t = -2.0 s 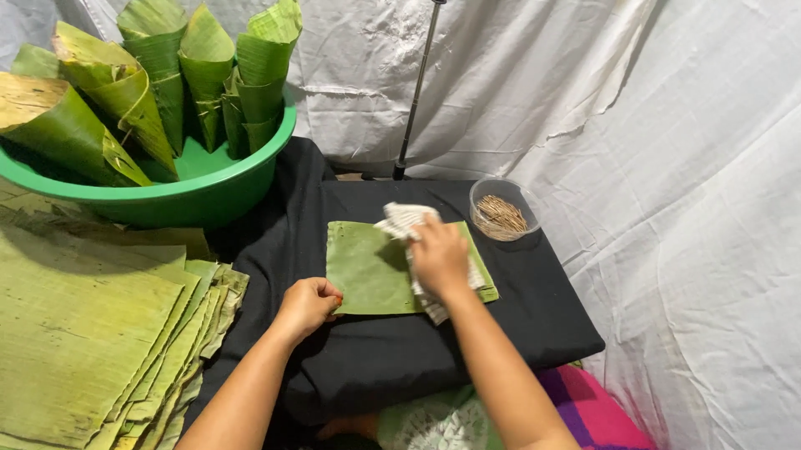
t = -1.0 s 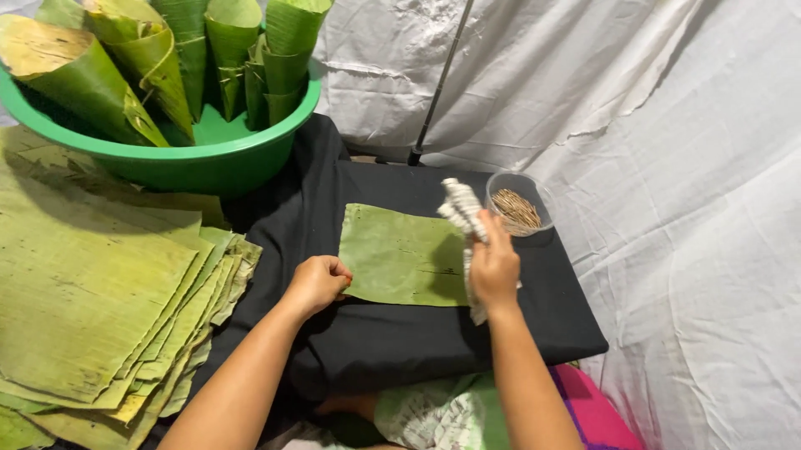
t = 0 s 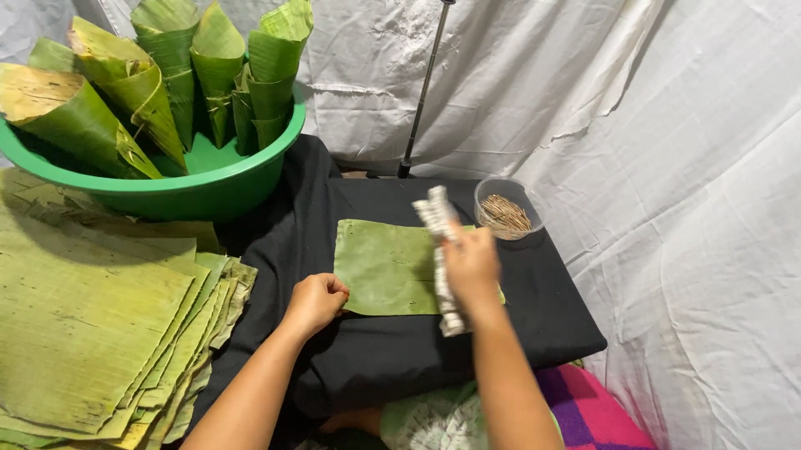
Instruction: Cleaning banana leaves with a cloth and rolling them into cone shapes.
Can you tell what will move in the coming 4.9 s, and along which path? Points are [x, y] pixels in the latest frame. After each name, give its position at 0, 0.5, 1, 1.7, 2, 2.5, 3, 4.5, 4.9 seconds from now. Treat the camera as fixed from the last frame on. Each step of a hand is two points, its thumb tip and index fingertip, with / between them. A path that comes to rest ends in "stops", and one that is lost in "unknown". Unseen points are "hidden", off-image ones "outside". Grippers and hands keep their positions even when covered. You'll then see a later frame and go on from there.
white checkered cloth: [446, 256] [405, 296] [406, 286] [335, 274] [425, 273] [322, 252] [406, 242] [321, 273] [245, 235]
green banana leaf sheet: [411, 267] [452, 270] stops
left hand: [342, 299]/[347, 299] [336, 298]/[343, 299] [446, 306]/[420, 270] [362, 267]/[358, 248] [456, 293]/[454, 270] [353, 250]/[346, 239] [432, 258]/[432, 240] [332, 270]/[325, 244] [287, 256]/[283, 220]
right hand: [444, 247]/[450, 231] [473, 295]/[469, 274] [481, 298]/[477, 276] [481, 299]/[478, 277] [483, 299]/[479, 277] stops

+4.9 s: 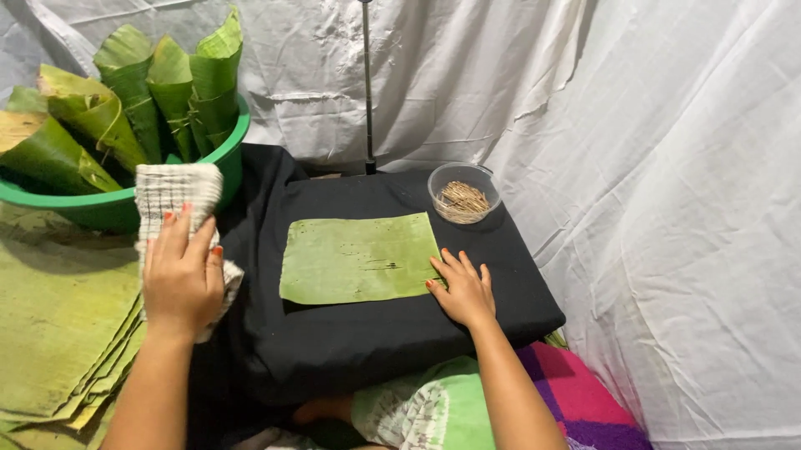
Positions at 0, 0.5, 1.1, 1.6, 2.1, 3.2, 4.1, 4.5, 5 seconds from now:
white checkered cloth: [183, 238] [177, 290] [177, 290] [177, 290] [177, 290] [197, 270] [282, 254] [375, 252] [302, 234]
green banana leaf sheet: [360, 259] [360, 259] [319, 247] [290, 254] [333, 250] stops
left hand: [215, 252]/[209, 220] [267, 301]/[284, 280] [262, 276]/[270, 270] [238, 246]/[248, 240] [275, 232]/[281, 231] [209, 254]/[205, 250] [295, 262]/[293, 250] [401, 274]/[392, 255] [332, 244]/[315, 228]
right hand: [428, 283]/[434, 260] [450, 275]/[438, 261] [423, 296]/[422, 268] [445, 236]/[441, 233] [420, 223]/[424, 219] [411, 257]/[408, 241] stops

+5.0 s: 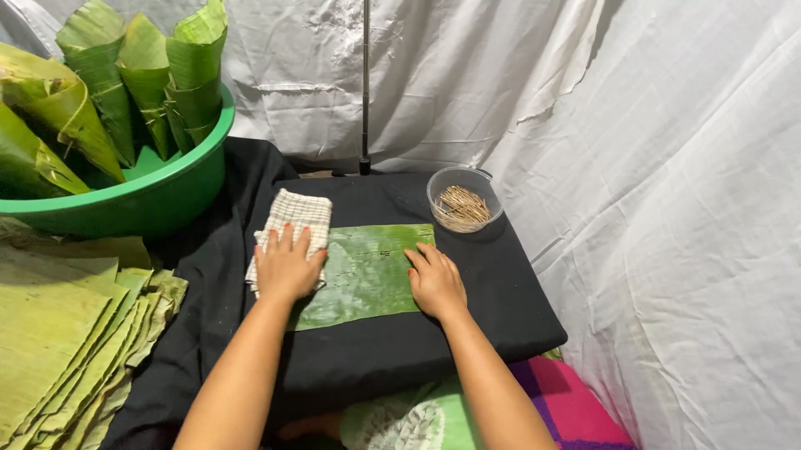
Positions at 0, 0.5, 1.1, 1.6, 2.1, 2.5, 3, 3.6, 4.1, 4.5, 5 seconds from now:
white checkered cloth: [292, 238] [361, 283] [280, 269] [359, 247] [273, 225] [348, 263] [354, 285] [368, 266] [437, 271] [325, 279] [400, 241]
left hand: [325, 251]/[306, 232] [379, 311]/[376, 286] [294, 295]/[289, 276] [384, 268]/[382, 249] [270, 236]/[264, 232] [373, 282]/[355, 261] [280, 301]/[271, 276] [278, 306]/[270, 281] stops
right hand: [412, 270]/[408, 252] [416, 270]/[406, 250] [409, 269]/[406, 251] [409, 269]/[406, 252] [408, 269]/[405, 251] [407, 270]/[404, 252] [408, 266]/[403, 252] [336, 285]/[347, 259] [446, 265]/[440, 256] [305, 289]/[309, 266] [393, 245]/[389, 235]

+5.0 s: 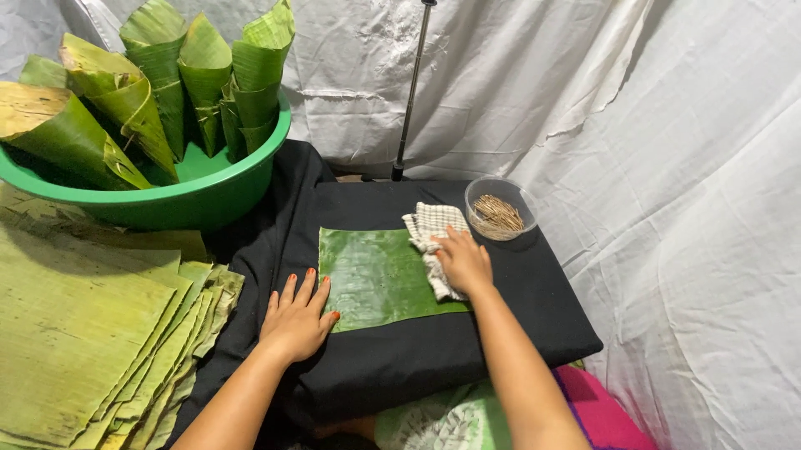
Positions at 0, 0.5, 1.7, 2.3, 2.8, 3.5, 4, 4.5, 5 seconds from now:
white checkered cloth: [441, 247] [379, 288] [405, 251] [401, 260] [462, 288] [544, 289] [552, 296] stops
green banana leaf sheet: [392, 276] [392, 276] [392, 276] [392, 276] [392, 276] [392, 276] [409, 289] [411, 273] [440, 267]
left hand: [332, 310]/[325, 282] [335, 309]/[325, 281] [335, 307]/[325, 280] [335, 308]/[325, 281] [334, 310]/[325, 280] [334, 332]/[343, 304] [328, 317]/[333, 315] [332, 301]/[335, 289] [321, 225]/[331, 217]
right hand: [439, 252]/[432, 241] [357, 290]/[362, 264] [387, 267]/[382, 248] [413, 261]/[406, 244] [465, 305]/[451, 288] [514, 307]/[518, 280] [478, 311]/[480, 292] [490, 291]/[477, 287] [506, 233]/[497, 231]

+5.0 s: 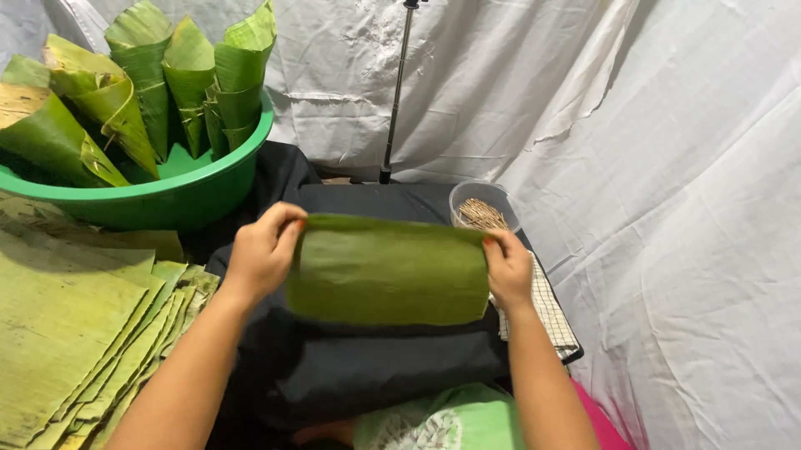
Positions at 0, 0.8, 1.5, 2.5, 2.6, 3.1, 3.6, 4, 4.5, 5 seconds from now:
green banana leaf sheet: [388, 269] [381, 266] [366, 256] [370, 268] [369, 264] [363, 264] [370, 266] [384, 251] [400, 240] [401, 245]
left hand: [299, 227]/[310, 219] [321, 255]/[300, 222] [291, 281]/[294, 266] [315, 280]/[315, 250] [314, 279]/[325, 250] [314, 274]/[323, 242] [322, 279]/[342, 260] [337, 292]/[357, 268] [376, 346]/[386, 299] [353, 338]/[383, 311]
right hand: [485, 239]/[477, 237] [445, 247]/[452, 248] [445, 257]/[447, 242] [438, 255]/[438, 278] [438, 256]/[437, 273] [429, 275]/[436, 287] [443, 244]/[433, 258] [428, 218]/[397, 240] [432, 218]/[401, 245] [433, 219]/[404, 250]

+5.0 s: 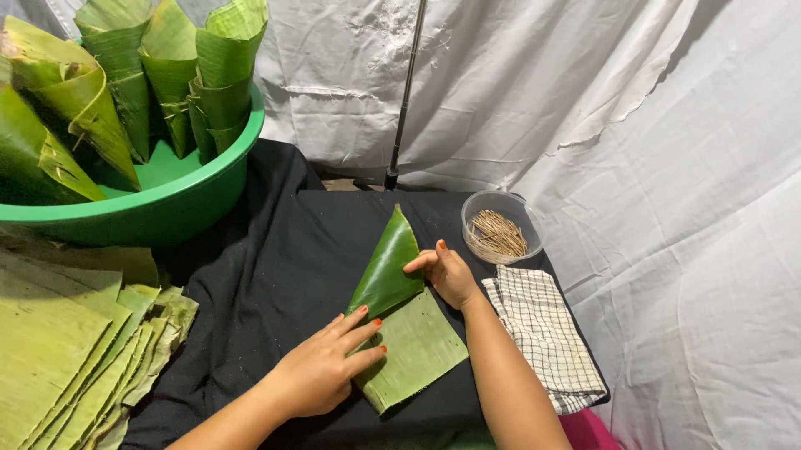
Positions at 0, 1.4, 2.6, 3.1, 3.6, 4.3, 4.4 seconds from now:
green banana leaf sheet: [398, 310] [370, 264] [401, 271] [394, 287] [395, 292] [394, 263] [397, 265]
left hand: [345, 379]/[380, 350] [342, 313]/[346, 282] [385, 322]/[379, 274] [389, 319]/[389, 310] [389, 285]/[388, 307] [379, 252]/[389, 279] [385, 253]/[394, 283]
right hand: [442, 238]/[408, 271] [408, 269]/[407, 268] [402, 288]/[425, 291] [422, 300]/[443, 297] [416, 297]/[443, 296] [397, 293]/[437, 212] [396, 292]/[436, 213]

